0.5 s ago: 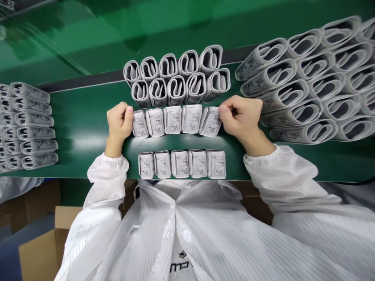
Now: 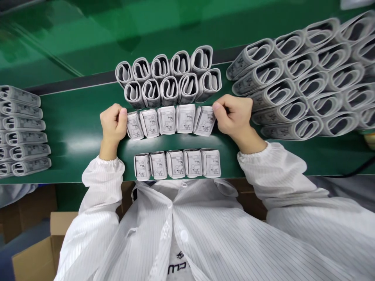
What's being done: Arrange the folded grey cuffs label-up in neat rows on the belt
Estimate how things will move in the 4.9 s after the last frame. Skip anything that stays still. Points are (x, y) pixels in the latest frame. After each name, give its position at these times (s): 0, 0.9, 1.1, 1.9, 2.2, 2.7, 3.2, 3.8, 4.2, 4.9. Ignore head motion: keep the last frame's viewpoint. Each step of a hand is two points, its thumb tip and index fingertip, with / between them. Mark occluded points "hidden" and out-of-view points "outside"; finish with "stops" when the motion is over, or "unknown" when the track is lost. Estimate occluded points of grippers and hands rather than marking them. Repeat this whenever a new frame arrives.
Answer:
row of five folded grey cuffs: (176, 164) (176, 164) (176, 164) (176, 164) (176, 164) (176, 164) (176, 164) (176, 164) (174, 149) (175, 149)
left hand: (124, 109)/(121, 119) (124, 108)/(120, 119) (124, 107)/(121, 118) (124, 107)/(121, 118) (124, 107)/(120, 118) (123, 107)/(120, 118) (125, 108)/(121, 120) (135, 176)/(131, 148) (153, 164)/(139, 138) (154, 167)/(137, 144)
right hand: (214, 104)/(215, 114) (212, 105)/(212, 113) (213, 104)/(212, 113) (211, 105)/(210, 113) (212, 107)/(210, 114) (213, 107)/(209, 114) (210, 110)/(209, 115) (216, 138)/(218, 140) (208, 134)/(220, 143) (212, 131)/(221, 141)

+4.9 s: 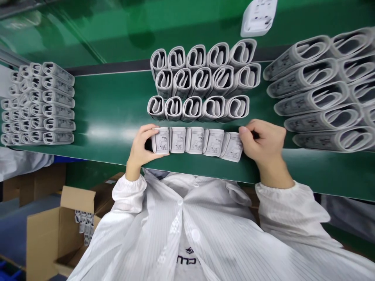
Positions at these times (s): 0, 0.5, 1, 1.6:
left hand: (170, 156)/(158, 130) (169, 155)/(156, 135) (170, 157)/(152, 123) (170, 155)/(158, 126)

